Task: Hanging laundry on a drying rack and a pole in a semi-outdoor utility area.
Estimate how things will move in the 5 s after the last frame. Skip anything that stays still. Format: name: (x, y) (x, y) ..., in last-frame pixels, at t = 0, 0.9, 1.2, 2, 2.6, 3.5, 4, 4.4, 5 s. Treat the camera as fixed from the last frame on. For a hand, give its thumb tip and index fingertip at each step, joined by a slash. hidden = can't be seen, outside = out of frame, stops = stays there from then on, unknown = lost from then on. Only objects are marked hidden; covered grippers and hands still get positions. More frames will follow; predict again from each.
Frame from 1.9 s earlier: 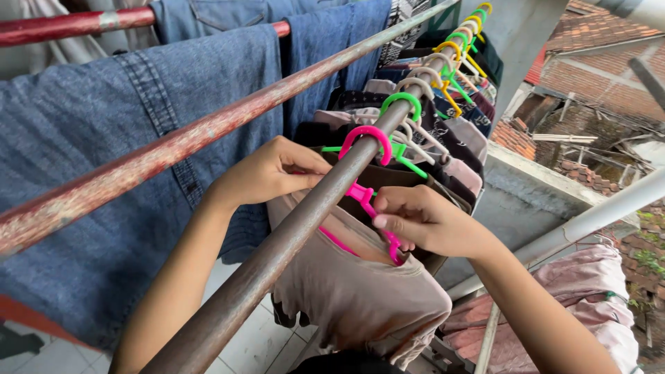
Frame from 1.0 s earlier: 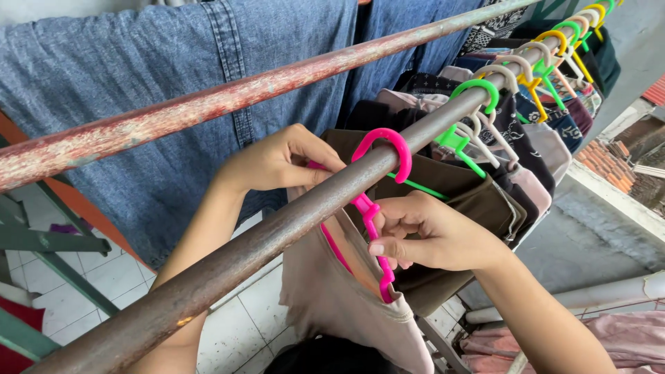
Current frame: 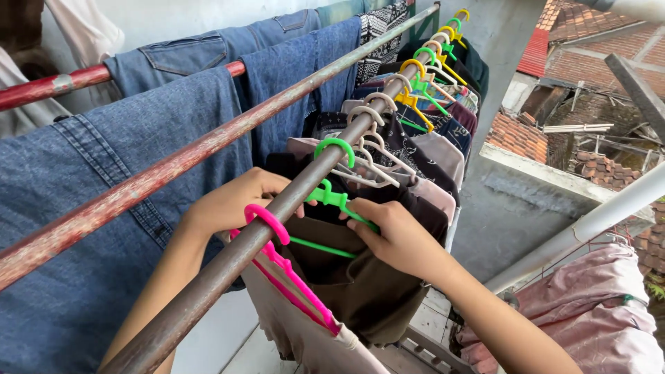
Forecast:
beige shirt on pink hanger: (296, 317) (296, 317) (296, 317) (296, 317) (296, 317) (313, 279) (301, 304) (275, 345) (273, 363)
olive shirt on green hanger: (353, 275) (348, 276) (348, 276) (348, 276) (348, 276) (344, 246) (337, 251) (341, 247) (345, 261)
black shirt on white hanger: (400, 203) (378, 202) (380, 211) (455, 191) stops
left hand: (293, 215)/(299, 211) (325, 186)/(333, 169) (322, 188)/(327, 176) (286, 160)/(292, 157) (354, 162)/(331, 150) (364, 173)/(338, 132) (327, 225)/(295, 183) (258, 286)/(228, 230) (267, 278)/(224, 223)
right hand: (352, 223)/(349, 213) (364, 205)/(358, 184) (389, 170)/(386, 169) (385, 145)/(392, 139) (374, 114)/(344, 97) (382, 114)/(354, 104) (366, 128)/(334, 122) (371, 130)/(339, 119) (372, 142)/(341, 131)

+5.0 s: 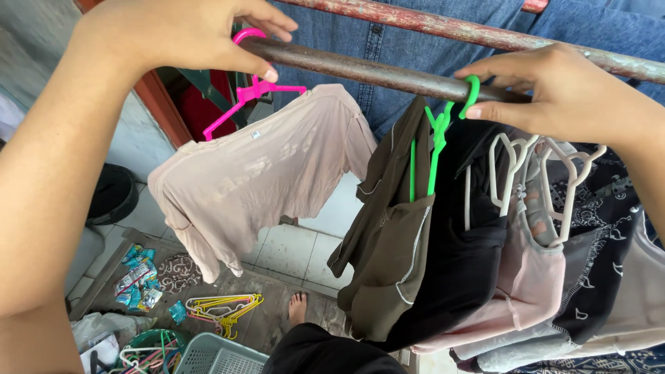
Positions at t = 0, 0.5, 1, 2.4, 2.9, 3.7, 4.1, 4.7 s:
olive shirt on green hanger: (390, 229) (349, 225) (323, 219) (352, 173) stops
black shirt on white hanger: (457, 239) (457, 239) (457, 239) (432, 221) (446, 202) stops
pale pink top on white hanger: (525, 260) (525, 260) (525, 260) (525, 260) (514, 245) (434, 217) (429, 219) (418, 229)
black paisley garment on white hanger: (592, 255) (592, 255) (592, 255) (592, 255) (592, 255) (511, 253) (505, 247) (473, 242)
light grey top on yellow hanger: (634, 286) (634, 286) (634, 286) (634, 286) (634, 286) (634, 286) (634, 286) (625, 264)
left hand: (265, 75)/(285, 24) (350, 79)/(358, 23) (362, 94)/(382, 47) (482, 100)/(497, 26) (553, 125)/(574, 68) (557, 126)/(565, 90) (530, 130)/(554, 101) (661, 123)/outside
right hand: (476, 115)/(462, 76) (388, 81)/(397, 34) (507, 90)/(496, 49) (617, 129)/(617, 74) (595, 143)/(612, 118) outside outside outside

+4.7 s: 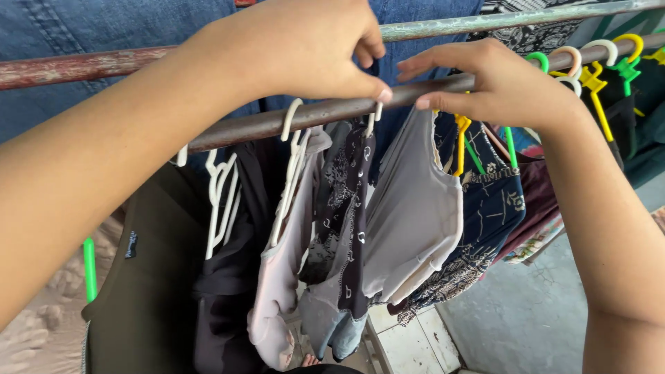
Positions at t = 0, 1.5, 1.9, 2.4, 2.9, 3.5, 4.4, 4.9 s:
light grey top on yellow hanger: (416, 213) (413, 213) (409, 216) (406, 200) (415, 198) (437, 117) stops
navy patterned garment on green hanger: (483, 213) (460, 214) (455, 212) (454, 200) (450, 194) (459, 183) (457, 175) (455, 160)
maroon shirt on peach hanger: (530, 203) (530, 203) (530, 203) (530, 203) (530, 203) (530, 203) (508, 160) (505, 169)
black garment on green hanger: (627, 93) (627, 93) (627, 93) (627, 93) (627, 93) (627, 93) (627, 93) (642, 78)
left hand: (378, 95)/(371, 43) (451, 108)/(439, 84) (450, 105)/(439, 83) (450, 101)/(437, 81) (450, 105)/(427, 84) (535, 55)/(512, 32) (520, 78)/(492, 67) (559, 61)/(518, 54)
right hand: (422, 109)/(407, 73) (522, 94)/(515, 58) (517, 92)/(514, 51) (509, 88)/(506, 52) (504, 92)/(504, 56) (618, 43)/(612, 25) (562, 71)/(551, 37) (662, 23)/(653, 8)

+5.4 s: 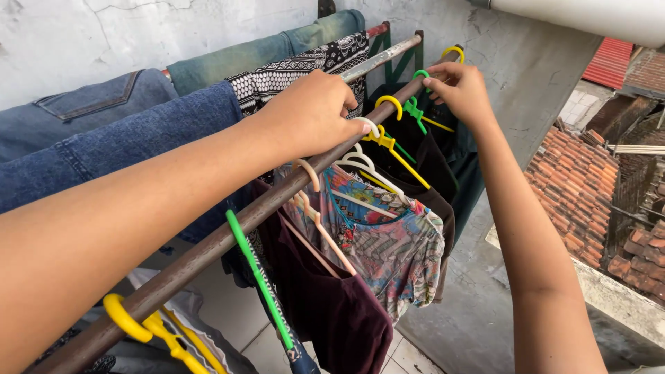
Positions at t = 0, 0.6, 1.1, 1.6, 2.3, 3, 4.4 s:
floral shirt on white hanger: (379, 234) (379, 234) (378, 230) (324, 207) stops
black garment on green hanger: (428, 145) (426, 144) (386, 136) stops
blue jeans with back pockets: (78, 112) (78, 112) (78, 112) (78, 112) (78, 112) (78, 112) (33, 170)
left hand: (366, 131)/(347, 116) (357, 133)/(358, 120) (353, 133)/(364, 119) (250, 59)/(254, 25) outside outside outside
right hand: (428, 80)/(428, 72) (436, 74)/(438, 74) (392, 99)/(392, 97) (405, 91)/(406, 91) (255, 90)/(258, 90) outside (153, 98)/(168, 96)

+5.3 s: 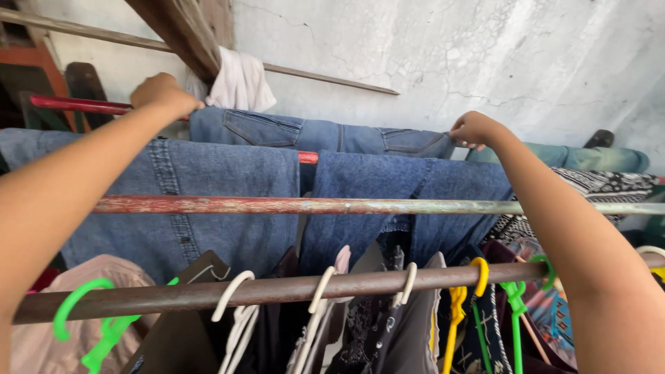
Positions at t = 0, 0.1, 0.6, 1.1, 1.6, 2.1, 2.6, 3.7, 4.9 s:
blue jeans with back pockets: (322, 135) (315, 132) (334, 116) stops
faded green-blue jeans: (566, 158) (566, 158) (566, 158) (566, 158) (573, 130) (561, 124) (561, 132) (563, 124) hidden
left hand: (200, 107)/(173, 99) (199, 106)/(172, 98) (353, 103)/(336, 107) (493, 87)/(474, 92) (472, 118)/(454, 116) (468, 109)/(455, 108) (451, 113)/(445, 111) (485, 121)/(464, 126) (245, 184)/(223, 146)
right hand: (454, 133)/(456, 134) (465, 132)/(462, 132) (602, 125)/(601, 127) (653, 141)/(650, 144) (636, 146)/(638, 146) (623, 137)/(637, 131) (633, 148)/(641, 152) (586, 127)/(582, 127) (423, 200)/(388, 161)

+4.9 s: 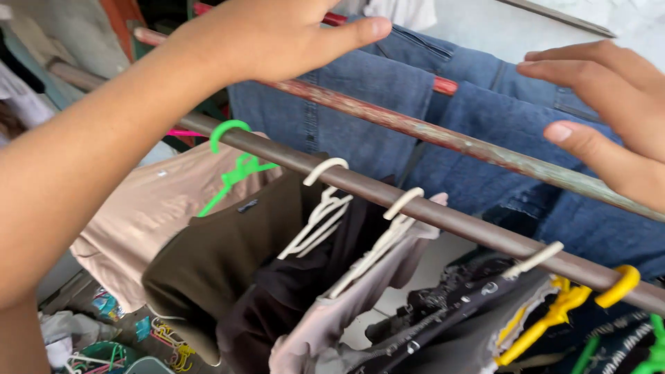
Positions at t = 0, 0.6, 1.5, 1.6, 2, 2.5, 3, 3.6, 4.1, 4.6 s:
left hand: (351, 38)/(346, 1) (54, 104)/(30, 26) (23, 99)/outside (28, 104)/outside (52, 144)/(8, 111) (19, 155)/outside outside outside outside (2, 226)/outside
right hand: (551, 131)/(529, 70) (193, 123)/(138, 71) (45, 99)/(13, 65) (48, 104)/(17, 73) (74, 133)/(30, 101) (67, 155)/(14, 132) (31, 158)/outside outside (13, 218)/outside (8, 222)/(7, 200)

